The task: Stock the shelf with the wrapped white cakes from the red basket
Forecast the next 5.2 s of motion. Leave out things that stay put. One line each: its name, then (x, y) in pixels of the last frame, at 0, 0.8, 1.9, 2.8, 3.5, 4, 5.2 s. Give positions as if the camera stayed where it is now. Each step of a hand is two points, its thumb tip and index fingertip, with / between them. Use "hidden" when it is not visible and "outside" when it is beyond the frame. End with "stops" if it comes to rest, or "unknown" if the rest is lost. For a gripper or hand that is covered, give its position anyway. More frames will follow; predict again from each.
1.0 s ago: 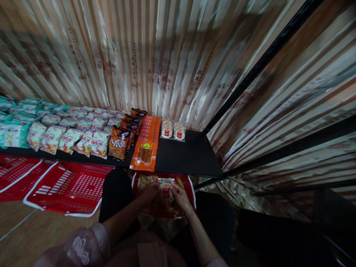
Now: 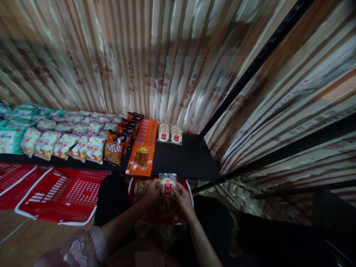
wrapped white cake with red label: (167, 185) (174, 174) (192, 148) (191, 136) (187, 134) stops
left hand: (163, 186)/(163, 185) (168, 174)/(170, 174) (186, 151)/(187, 147) (183, 146)/(184, 139) (182, 146)/(185, 139) (181, 145)/(183, 137) (174, 139)/(173, 132)
right hand: (172, 186)/(169, 182) (178, 175)/(176, 173) (195, 149)/(195, 148) (194, 136)/(194, 136) (191, 135)/(191, 134) (188, 136)/(188, 131) (178, 136)/(179, 131)

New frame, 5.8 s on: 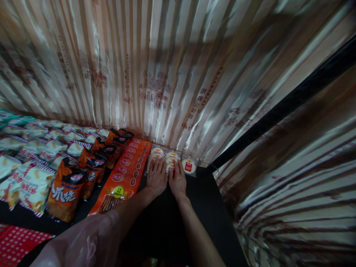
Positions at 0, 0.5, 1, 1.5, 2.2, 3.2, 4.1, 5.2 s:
right hand: (171, 169)/(174, 161) (169, 168)/(172, 160) (170, 168)/(172, 160) (170, 169)/(173, 161) (187, 168)/(194, 163) (185, 170)/(190, 164) unknown

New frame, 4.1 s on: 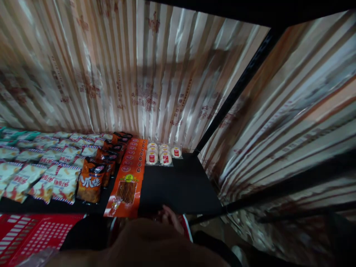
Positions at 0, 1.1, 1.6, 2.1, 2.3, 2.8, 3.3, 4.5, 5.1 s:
wrapped white cake with red label: hidden hidden hidden hidden hidden (132, 251) (135, 251) (145, 245) (145, 246)

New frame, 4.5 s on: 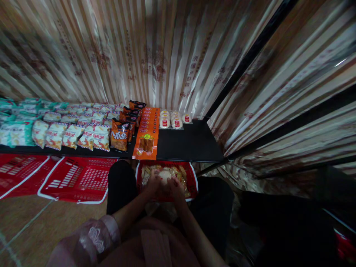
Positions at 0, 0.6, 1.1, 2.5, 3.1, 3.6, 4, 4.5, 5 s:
wrapped white cake with red label: (165, 177) (165, 176) (166, 177) (169, 178) (175, 172) (177, 165) (182, 157) (188, 147) (192, 139)
left hand: (161, 177)/(161, 170) (164, 176)/(165, 177) (164, 173)/(166, 175) (164, 164)/(168, 176) (174, 169)/(172, 171) (176, 159)/(172, 161) (178, 157)/(178, 154) (182, 147)/(182, 145) (186, 141)/(187, 138)
right hand: (169, 179)/(167, 177) (169, 178)/(166, 175) (169, 179)/(166, 175) (170, 181)/(172, 173) (177, 173)/(178, 171) (183, 169)/(181, 167) (189, 158)/(187, 158) (194, 150)/(192, 151) (198, 141)/(197, 142)

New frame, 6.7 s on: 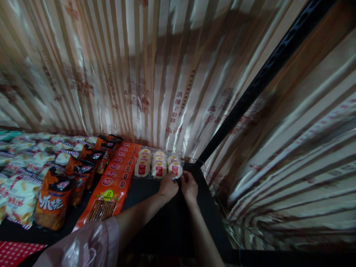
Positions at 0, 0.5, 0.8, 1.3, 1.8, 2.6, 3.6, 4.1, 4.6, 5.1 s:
left hand: (174, 183)/(178, 176) (173, 183)/(177, 177) (174, 184)/(179, 178) (174, 186)/(177, 177) (164, 178)/(161, 163) (161, 177)/(159, 164) (155, 167)/(153, 158) (155, 168)/(153, 158) (155, 168)/(153, 158) (158, 170)/(161, 160)
right hand: (183, 177)/(183, 172) (181, 177)/(181, 170) (180, 176)/(182, 171) (180, 172)/(183, 168) (175, 169)/(180, 163) (172, 168)/(176, 163) stops

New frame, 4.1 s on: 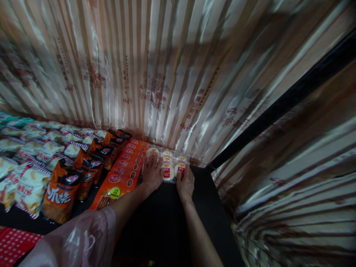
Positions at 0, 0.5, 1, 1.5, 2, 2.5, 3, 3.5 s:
left hand: (164, 169)/(163, 158) (164, 170)/(163, 159) (167, 173)/(171, 162) (172, 179)/(176, 171) (171, 180)/(176, 170) (176, 191)/(181, 178) (172, 225)/(177, 209) outside
right hand: (181, 172)/(186, 165) (181, 172)/(186, 165) (181, 172)/(186, 165) (181, 172)/(186, 165) (181, 172)/(187, 165) (190, 180)/(193, 174) (176, 226)/(175, 209) outside/(155, 263)

